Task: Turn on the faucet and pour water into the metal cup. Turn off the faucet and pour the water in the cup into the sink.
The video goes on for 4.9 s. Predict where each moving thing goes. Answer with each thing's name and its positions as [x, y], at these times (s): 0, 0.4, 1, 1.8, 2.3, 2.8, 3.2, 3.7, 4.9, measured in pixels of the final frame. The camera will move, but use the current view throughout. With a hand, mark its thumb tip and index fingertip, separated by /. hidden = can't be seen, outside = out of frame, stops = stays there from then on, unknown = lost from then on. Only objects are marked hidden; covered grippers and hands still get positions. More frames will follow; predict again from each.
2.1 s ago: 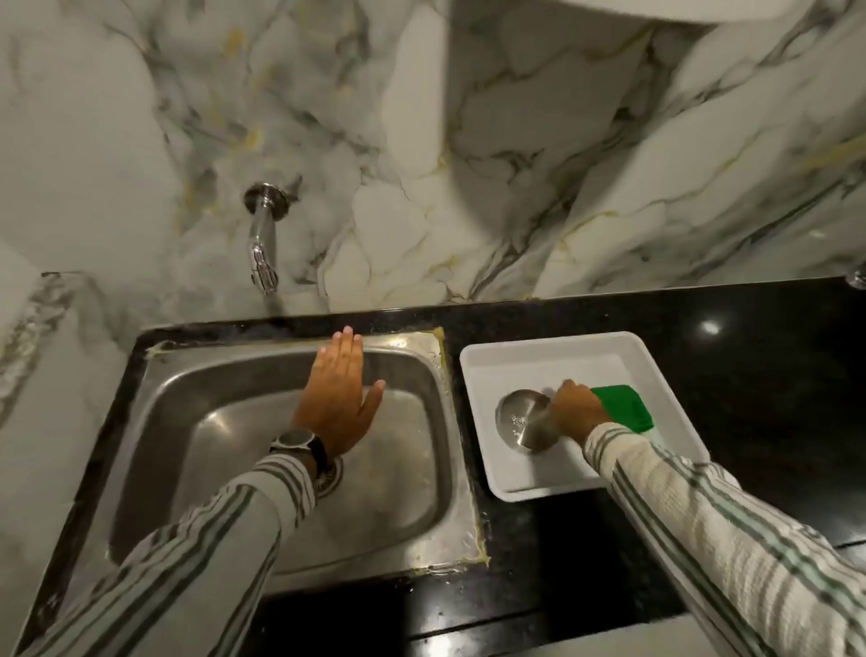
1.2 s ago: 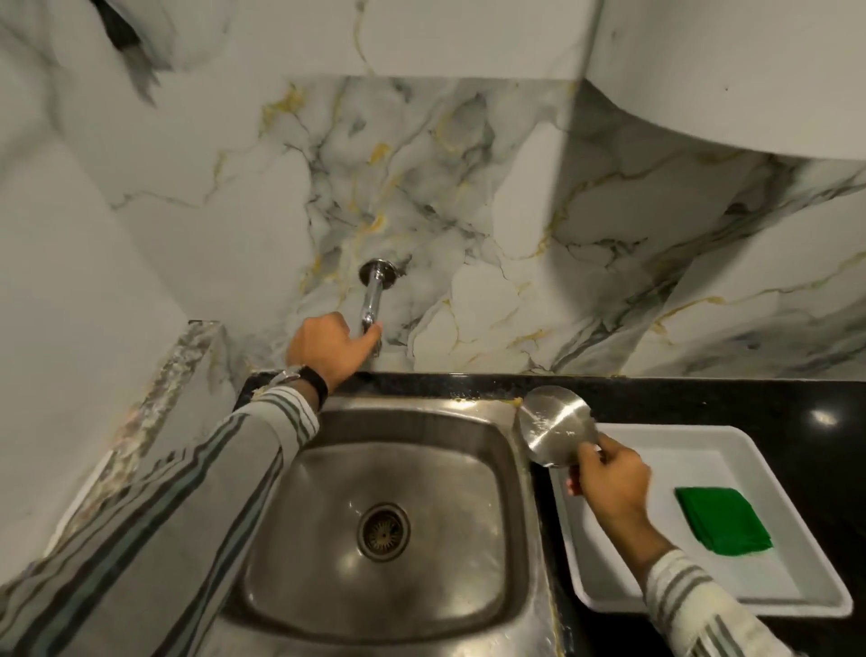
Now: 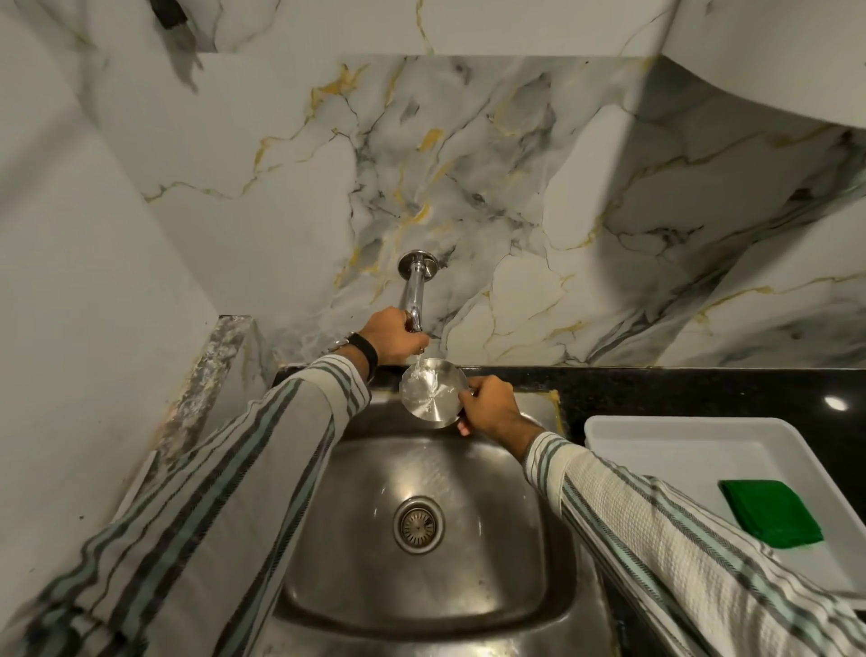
metal cup: [433, 392] [432, 394] [419, 395] [432, 400] [436, 411] [448, 412] [449, 423] [454, 428] [457, 458]
left hand: [427, 339]/[415, 344] [425, 344]/[418, 344] [422, 345]/[410, 345] [424, 345]/[414, 344] [417, 343]/[400, 280] [413, 341]/[411, 278] [419, 343]/[413, 276] [443, 337]/[413, 276] [445, 336]/[411, 277]
right hand: [466, 389]/[460, 396] [468, 386]/[458, 395] [457, 390]/[448, 402] [470, 392]/[462, 408] [471, 402]/[467, 421] [487, 410]/[481, 428] [486, 421]/[479, 439] [492, 431]/[487, 453] [496, 451]/[497, 442]

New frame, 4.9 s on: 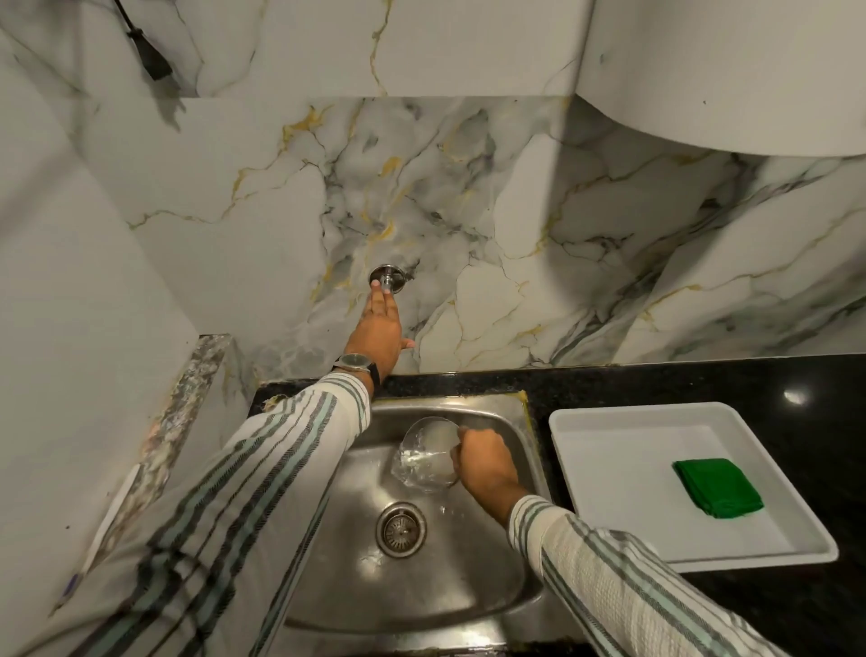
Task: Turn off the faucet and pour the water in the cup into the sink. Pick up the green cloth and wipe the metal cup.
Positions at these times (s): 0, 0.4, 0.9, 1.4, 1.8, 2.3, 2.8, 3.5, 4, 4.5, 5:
metal cup: [430, 452] [412, 411] [438, 400] [465, 384] [514, 380] [569, 420] [629, 424] [607, 411] [581, 391] [542, 389] [536, 385]
green cloth: [719, 488] [719, 488] [719, 488] [719, 488] [719, 488] [704, 472] [703, 471] [632, 397] [529, 442] [508, 437] [511, 410]
left hand: [413, 340]/[380, 288] [412, 339]/[380, 288] [413, 339]/[382, 286] [413, 307]/[392, 297] [520, 369]/[515, 375] [567, 407]/[562, 412] [628, 409]/[614, 417] [593, 374]/[605, 391] [560, 362]/[548, 415] [520, 357]/[507, 404] [525, 359]/[495, 418]
right hand: [465, 443]/[467, 436] [446, 421]/[427, 397] [463, 395]/[463, 387] [500, 384]/[497, 406] [551, 381]/[542, 396] [703, 473]/[726, 464] [730, 468]/[735, 452] [658, 403]/[657, 376] [570, 454]/[545, 427] [548, 456]/[512, 418] [548, 429]/[552, 426]

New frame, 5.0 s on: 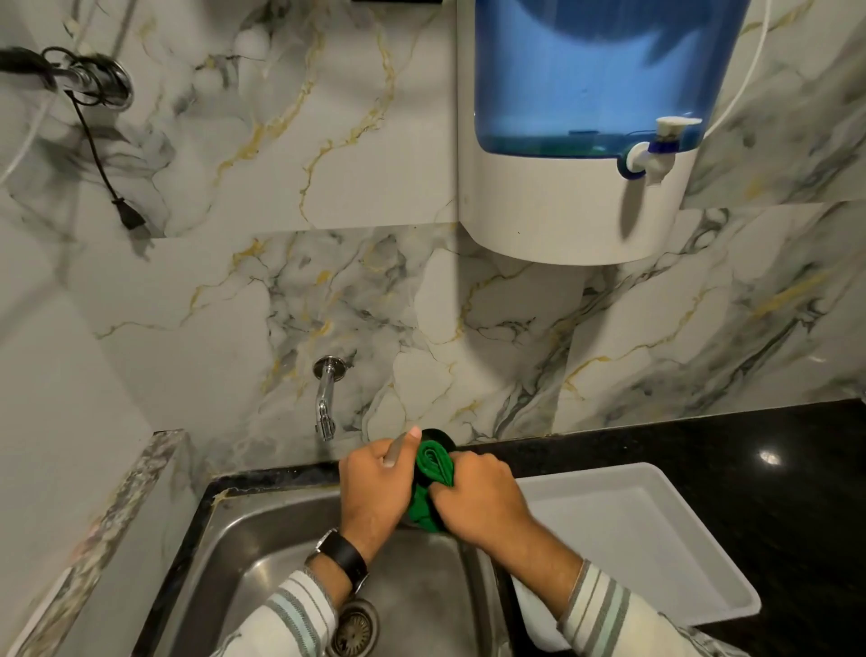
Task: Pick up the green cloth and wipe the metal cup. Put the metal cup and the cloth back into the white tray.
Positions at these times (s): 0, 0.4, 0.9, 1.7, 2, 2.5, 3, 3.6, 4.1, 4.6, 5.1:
metal cup: [425, 450] [426, 515] [428, 463] [421, 442] [412, 471] [423, 454] [435, 467] [438, 439] [443, 434] [425, 436] [448, 488]
green cloth: [430, 480] [436, 471] [422, 493] [436, 492] [484, 442] [465, 465] [441, 417] [488, 433] [493, 440] [470, 495] [621, 568]
left hand: [415, 428]/[390, 482] [395, 425]/[407, 481] [383, 416]/[411, 473] [416, 421]/[394, 467] [388, 451]/[392, 446] [386, 445]/[396, 436] [417, 435]/[424, 412] [404, 448]/[402, 415] [403, 450]/[412, 425] [395, 440]/[392, 437] [428, 486]/[428, 481]
right hand: [440, 489]/[448, 488] [418, 475]/[408, 459] [447, 504]/[399, 468] [433, 499]/[417, 485] [495, 439]/[487, 407] [459, 462]/[452, 436] [450, 446]/[453, 395] [471, 446]/[483, 419] [458, 451]/[478, 422] [449, 512]/[458, 484] [645, 595]/[619, 582]

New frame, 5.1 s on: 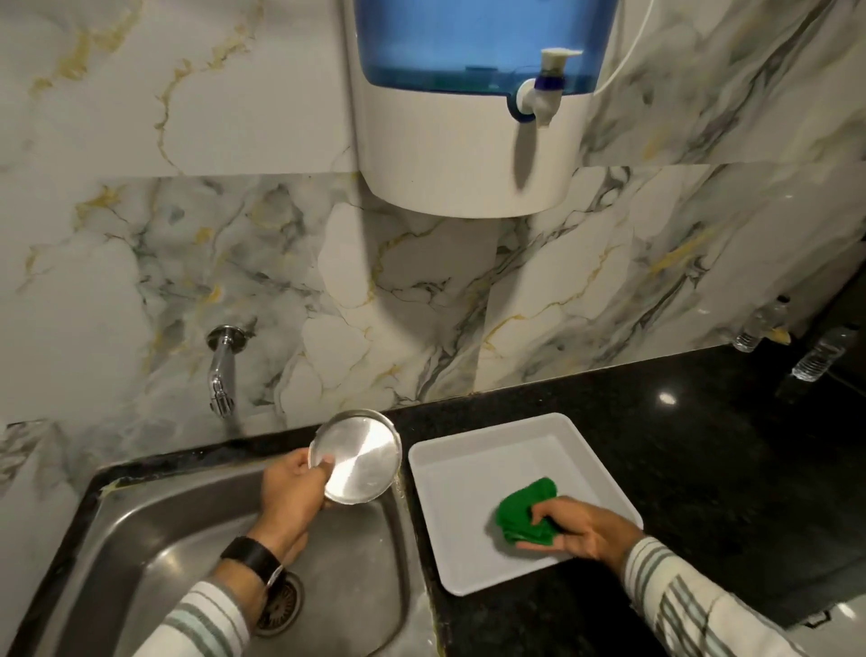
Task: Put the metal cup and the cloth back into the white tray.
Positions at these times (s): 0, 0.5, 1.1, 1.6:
metal cup: [356, 456] [436, 455] [474, 480] [481, 496]
green cloth: [526, 512] [544, 479] [561, 480] [561, 480]
left hand: [333, 457]/[335, 451] [410, 462]/[412, 470] [453, 486]/[456, 494] [457, 494]/[450, 494]
right hand: [546, 534]/[525, 524] [567, 495]/[560, 486] [496, 470]/[500, 476] [512, 491]/[515, 494]

